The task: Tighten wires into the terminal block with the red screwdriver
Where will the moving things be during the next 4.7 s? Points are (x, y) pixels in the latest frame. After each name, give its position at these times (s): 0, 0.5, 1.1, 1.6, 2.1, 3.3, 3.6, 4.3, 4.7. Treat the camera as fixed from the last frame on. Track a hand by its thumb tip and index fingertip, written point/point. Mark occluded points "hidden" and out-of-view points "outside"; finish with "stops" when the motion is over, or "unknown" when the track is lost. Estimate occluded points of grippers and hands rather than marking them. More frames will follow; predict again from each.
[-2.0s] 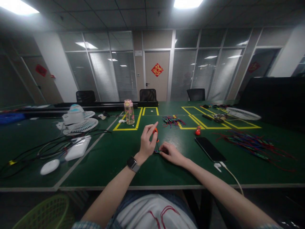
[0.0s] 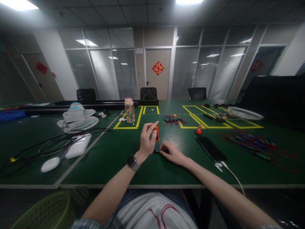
left hand: (156, 130)/(158, 122) (157, 130)/(158, 123) (156, 130)/(158, 123) (159, 131)/(158, 124) (160, 133)/(159, 121) (162, 135)/(162, 123) (159, 133)/(162, 122) (154, 126)/(158, 122) (165, 138)/(164, 126)

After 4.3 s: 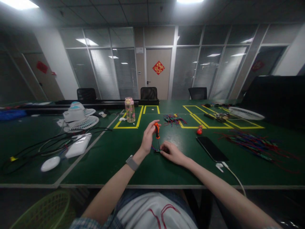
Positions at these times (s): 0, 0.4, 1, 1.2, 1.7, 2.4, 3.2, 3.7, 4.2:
red screwdriver: (158, 134) (159, 130) (159, 130) (158, 130) (157, 134) (156, 135) (155, 134) (149, 128) (152, 136)
left hand: (154, 126)/(159, 121) (165, 138)/(165, 126) (164, 137)/(164, 125) (163, 136)/(164, 125) (157, 129)/(158, 122) (155, 129)/(158, 121) (156, 129)/(156, 119) (151, 127)/(152, 119) (158, 134)/(159, 134)

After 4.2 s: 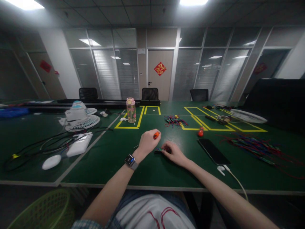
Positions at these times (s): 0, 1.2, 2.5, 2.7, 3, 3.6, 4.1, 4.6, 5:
red screwdriver: (153, 137) (155, 144) (157, 145) (159, 147) (160, 148) (154, 139) (155, 144) stops
small terminal block module with wires: (159, 150) (162, 149) (164, 146) (165, 144) (165, 144) (161, 153) stops
left hand: (160, 135)/(161, 135) (161, 147)/(160, 147) (161, 147)/(160, 148) (162, 150)/(161, 151) (164, 151)/(163, 152) (160, 141)/(160, 141) (158, 151)/(159, 150) stops
right hand: (163, 151)/(162, 151) (164, 148)/(164, 148) (166, 145)/(167, 148) (167, 144)/(168, 146) (167, 144)/(169, 146) (165, 145)/(167, 147) (163, 151)/(166, 153) (163, 154)/(165, 154) (164, 154)/(164, 155)

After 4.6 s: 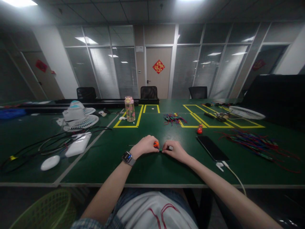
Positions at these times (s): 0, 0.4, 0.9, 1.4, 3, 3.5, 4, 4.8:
red screwdriver: (155, 144) (155, 144) (152, 138) (155, 137) (161, 141) (160, 140) (160, 140) (161, 135)
small terminal block module with wires: (161, 151) (160, 151) (162, 145) (165, 120) hidden hidden hidden hidden
terminal block module with red and blue wires: hidden hidden hidden hidden (262, 154) (262, 139) (263, 121) (161, 146)
left hand: (158, 151)/(158, 149) (158, 152)/(157, 150) (157, 142)/(157, 140) (157, 137)/(159, 136) (165, 139)/(163, 142) stops
right hand: (163, 152)/(164, 153) (164, 152)/(163, 153) (165, 146)/(164, 147) (168, 120)/(166, 121) (267, 155)/(265, 159) unknown

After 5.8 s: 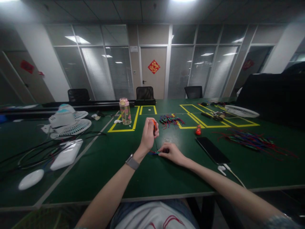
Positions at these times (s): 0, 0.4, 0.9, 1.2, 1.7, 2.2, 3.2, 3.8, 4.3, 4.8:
red screwdriver: (155, 132) (159, 132) (159, 132) (160, 136) (156, 136) stops
left hand: (153, 119)/(156, 123) (158, 124)/(161, 128) (159, 125)/(161, 129) (163, 127)/(167, 125) (161, 130)/(161, 127) (159, 128)/(162, 124) (158, 129)/(161, 123) (159, 129)/(161, 124) (157, 128)/(159, 123) (157, 128)/(159, 122)

